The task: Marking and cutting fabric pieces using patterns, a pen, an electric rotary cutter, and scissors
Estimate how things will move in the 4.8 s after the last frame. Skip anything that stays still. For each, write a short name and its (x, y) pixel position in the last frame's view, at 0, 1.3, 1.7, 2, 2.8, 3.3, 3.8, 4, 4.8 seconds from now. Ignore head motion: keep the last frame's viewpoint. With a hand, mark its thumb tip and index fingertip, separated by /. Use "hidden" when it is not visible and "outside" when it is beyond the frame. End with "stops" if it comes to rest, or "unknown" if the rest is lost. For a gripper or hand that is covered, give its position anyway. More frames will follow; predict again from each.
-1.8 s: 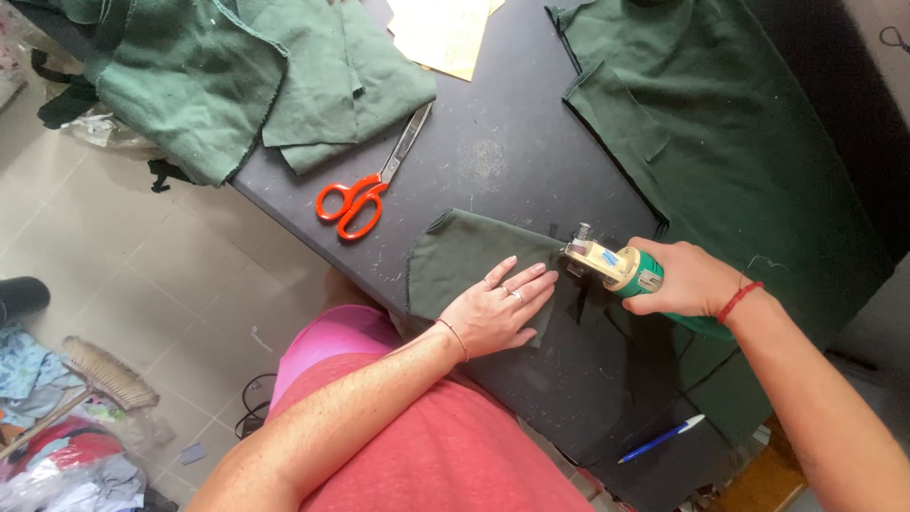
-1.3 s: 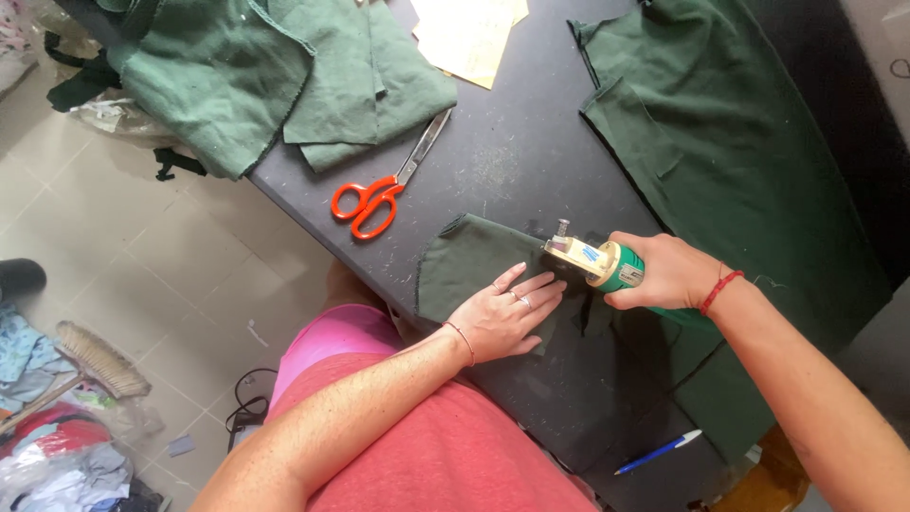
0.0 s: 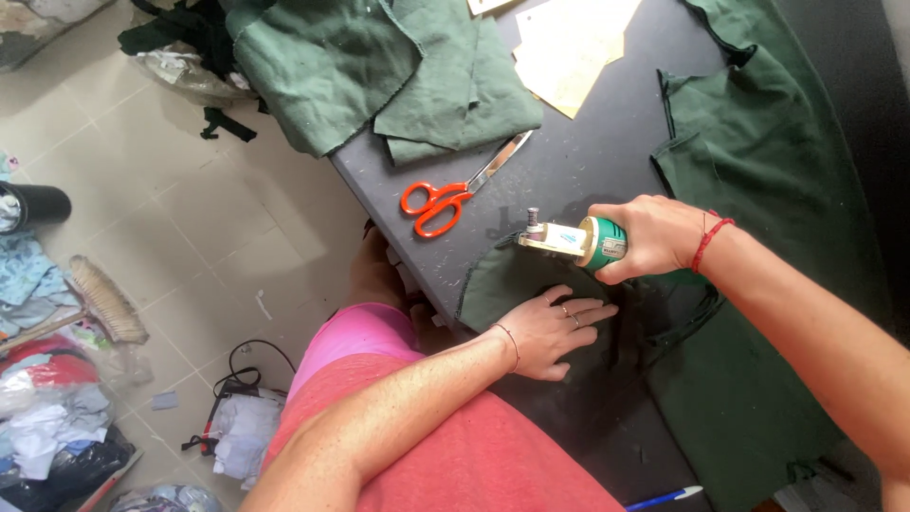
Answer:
green electric rotary cutter: (603, 243) (761, 405) outside (612, 490) (572, 367) (582, 408) (597, 427) (605, 433) outside
small green fabric pocket piece: (523, 287) (523, 287) (523, 287) (523, 287) (523, 287) (523, 287) (546, 321) (535, 269) (357, 89)
thin green fabric scrap: hidden (628, 305) (636, 320) (641, 257) hidden hidden hidden hidden hidden
left hand: (562, 368)/(584, 335) (606, 338)/(607, 318) (637, 320)/(650, 298) (618, 276)/(606, 264) (285, 40)/outside (293, 18)/outside (528, 294)/(531, 264) (525, 267)/(549, 249) (549, 278)/(572, 289)
right hand: (595, 282)/(592, 237) (708, 416)/(755, 381) outside/(598, 511) (602, 478)/(595, 468) (559, 353)/(558, 355) (567, 396)/(572, 392) (589, 412)/(587, 414) (596, 423)/(598, 424) (626, 503)/(625, 497)

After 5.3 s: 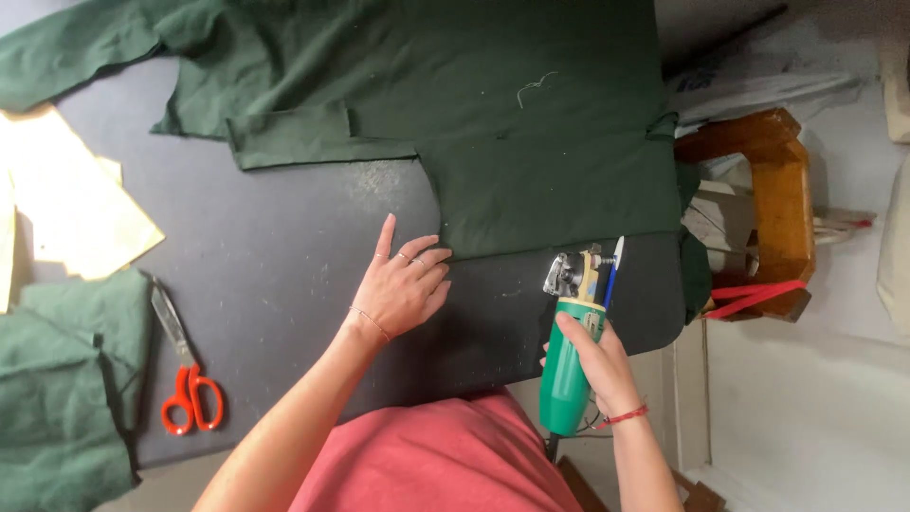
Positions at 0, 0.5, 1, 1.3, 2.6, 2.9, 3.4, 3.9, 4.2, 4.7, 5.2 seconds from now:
green electric rotary cutter: (574, 336) (549, 296) (594, 259) (623, 223) (598, 115) (553, 113) (483, 124) (613, 256) (564, 331) (482, 351) (491, 354)
small green fabric pocket piece: hidden hidden hidden hidden (506, 194) (506, 194) (506, 194) (371, 304) (362, 298) (372, 300) (374, 294)
left hand: (450, 278)/(450, 265) (517, 264)/(532, 230) (523, 260)/(539, 227) (524, 258)/(543, 225) (518, 254)/(530, 235) (517, 258)/(528, 237) (527, 251)/(536, 234) (311, 308)/(317, 314) (374, 311)/(344, 285) (409, 309)/(327, 280) (413, 312)/(324, 280)
right hand: (551, 312)/(565, 322) (542, 264)/(552, 283) (557, 236)/(570, 255) (584, 210)/(602, 222) (596, 147)/(588, 126) (550, 148)/(545, 123) (479, 164)/(480, 129) (596, 273)/(590, 241) (550, 344)/(553, 319) (456, 353)/(469, 337) (466, 357)/(476, 337)

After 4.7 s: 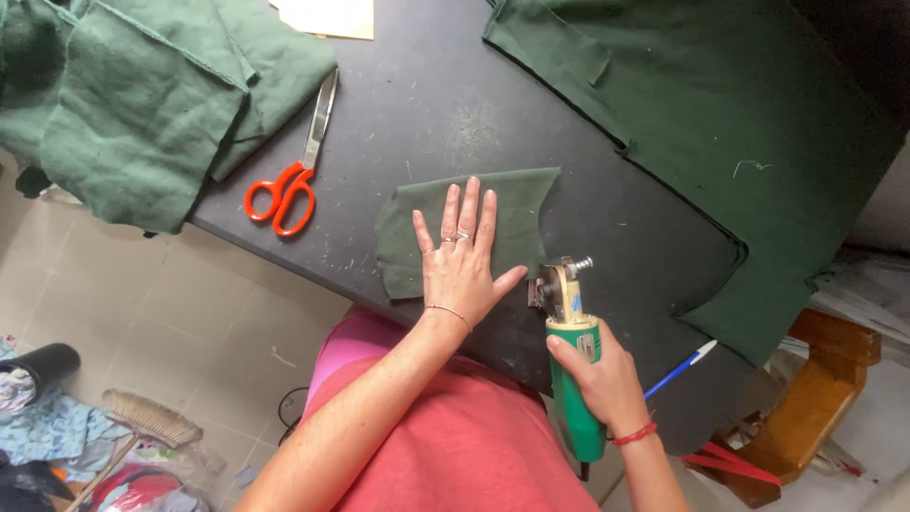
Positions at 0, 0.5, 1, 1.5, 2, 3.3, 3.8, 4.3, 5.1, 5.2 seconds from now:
green electric rotary cutter: (573, 353) (575, 360) (571, 339) (570, 318) (569, 295) (565, 248) (624, 213) (607, 166) (542, 158) (536, 156)
left hand: (523, 268)/(489, 191) (522, 273)/(486, 188) (518, 275)/(485, 188) (517, 276)/(484, 187) (517, 277)/(483, 187) (517, 277)/(482, 187) (522, 278)/(505, 206) (520, 275)/(515, 215) stops
right hand: (554, 338)/(561, 331) (555, 347)/(563, 335) (538, 327)/(565, 322) (532, 304)/(563, 306) (533, 281)/(563, 280) (529, 228)/(559, 242) (589, 234)/(606, 209) (596, 204)/(593, 176) (537, 200)/(538, 167) (526, 201)/(528, 164)

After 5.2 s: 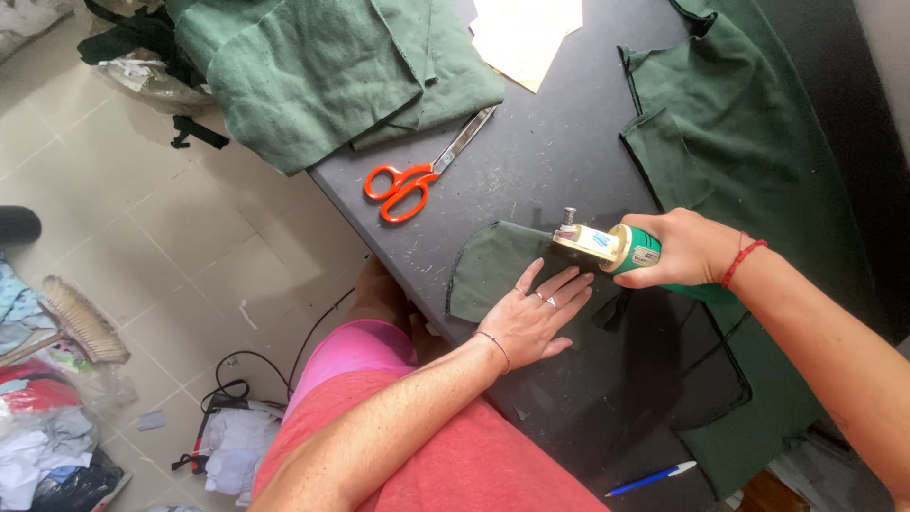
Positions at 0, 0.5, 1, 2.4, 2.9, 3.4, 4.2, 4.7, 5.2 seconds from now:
green electric rotary cutter: (637, 249) (611, 233) (588, 222) hidden hidden hidden (573, 486) (653, 458) (713, 437)
small green fabric pocket piece: (509, 277) (509, 277) (509, 277) (516, 245) (336, 93) (332, 84) stops
thin green fabric scrap: hidden hidden hidden (624, 247) (624, 247) (624, 247) (628, 311) (730, 290) (756, 307)
left hand: (568, 343)/(590, 290) (568, 342)/(590, 289) (565, 345)/(583, 291) (522, 261)/(519, 223) (259, 102)/(233, 49) (263, 91)/(286, 40) (643, 304)/(656, 286) (724, 309)/(727, 286) (770, 336)/(749, 317)
right hand: (616, 283)/(623, 251) (586, 272)/(595, 233) (567, 265)/(570, 220) unknown

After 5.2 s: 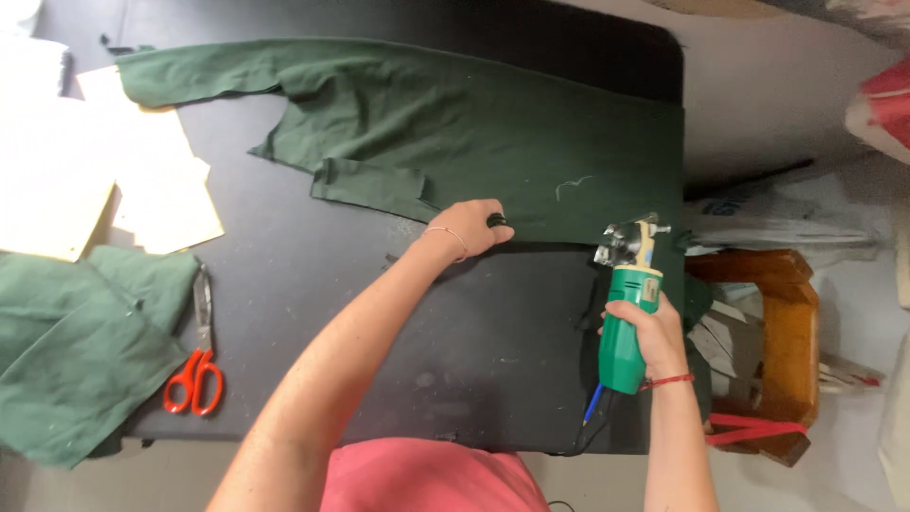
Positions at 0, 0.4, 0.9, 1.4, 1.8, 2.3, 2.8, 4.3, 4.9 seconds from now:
green electric rotary cutter: (630, 302) (572, 335) (535, 358) (499, 380) (505, 381) (493, 355) stops
blue pen with white cap: (591, 405) (591, 405) (591, 405) (591, 405) (591, 405) (611, 381) (550, 278) (403, 201) (413, 142)
thin green fabric scrap: (495, 222) (255, 450) outside hidden hidden hidden hidden hidden hidden
large dark green fabric sheet: (498, 142) (498, 142) (498, 142) (498, 142) (498, 142) (498, 142) (497, 147) (467, 124) (467, 124)
rectangular yellow paper pattern: (159, 164) (159, 164) (159, 164) (159, 164) (159, 164) (159, 164) (159, 164) (132, 120) (380, 91)
small curved yellow paper pattern: hidden hidden hidden hidden hidden hidden hidden (163, 132) (264, 137)
left hand: (511, 237)/(500, 231) (257, 454)/(255, 445) outside outside (69, 350)/(59, 340) (281, 190)/(262, 169) (225, 57)/(180, 38) (142, 181)/(89, 149) (345, 142)/(335, 103)
right hand: (592, 311)/(614, 300) (539, 357)/(570, 337) unknown

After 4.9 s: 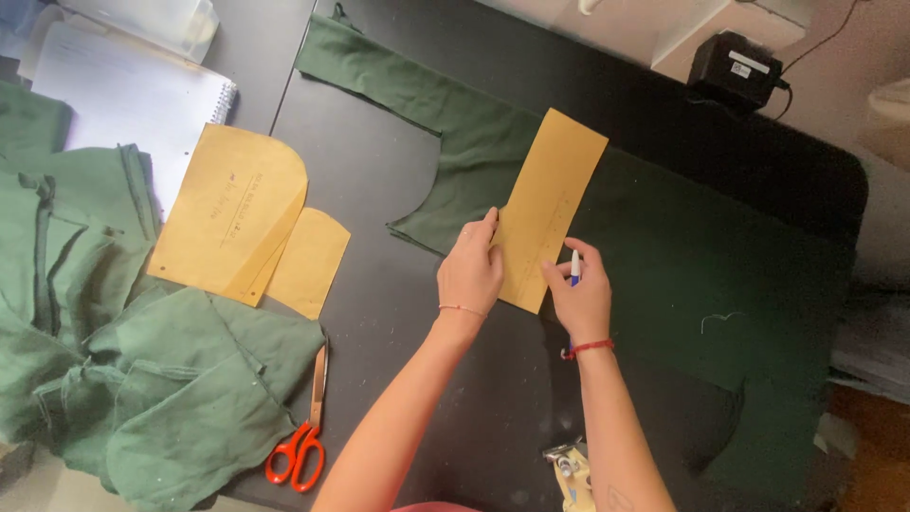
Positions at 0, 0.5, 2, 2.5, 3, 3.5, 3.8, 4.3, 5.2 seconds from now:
blue pen with white cap: (574, 276) (589, 302) (504, 370) (437, 362) (596, 247) (586, 241) (607, 204) (444, 170) (513, 164)
rectangular yellow paper pattern: (547, 209) (549, 223) (433, 405) (403, 399) stops
large rounded yellow paper pattern: (230, 213) (230, 213) (244, 211) (233, 200) (519, 210) (505, 214) (493, 211) stops
small curved yellow paper pattern: (431, 263) (495, 273) (410, 330) (376, 338) (365, 321) stops
left hand: (495, 253)/(495, 212) (551, 180)/(544, 133) (247, 278)/(162, 240) (171, 247)/(150, 239) (448, 178)/(433, 131) (520, 261)/(505, 213) (524, 257)/(506, 209) (521, 261)/(504, 219) (535, 251)/(511, 194)
right hand: (547, 269)/(567, 247) (569, 277)/(582, 262) (484, 370)/(480, 366) (407, 355)/(384, 328) (560, 229)/(583, 214) (554, 224)/(577, 207) (646, 185)/(589, 183) (432, 188)/(433, 186) (497, 160)/(492, 150)

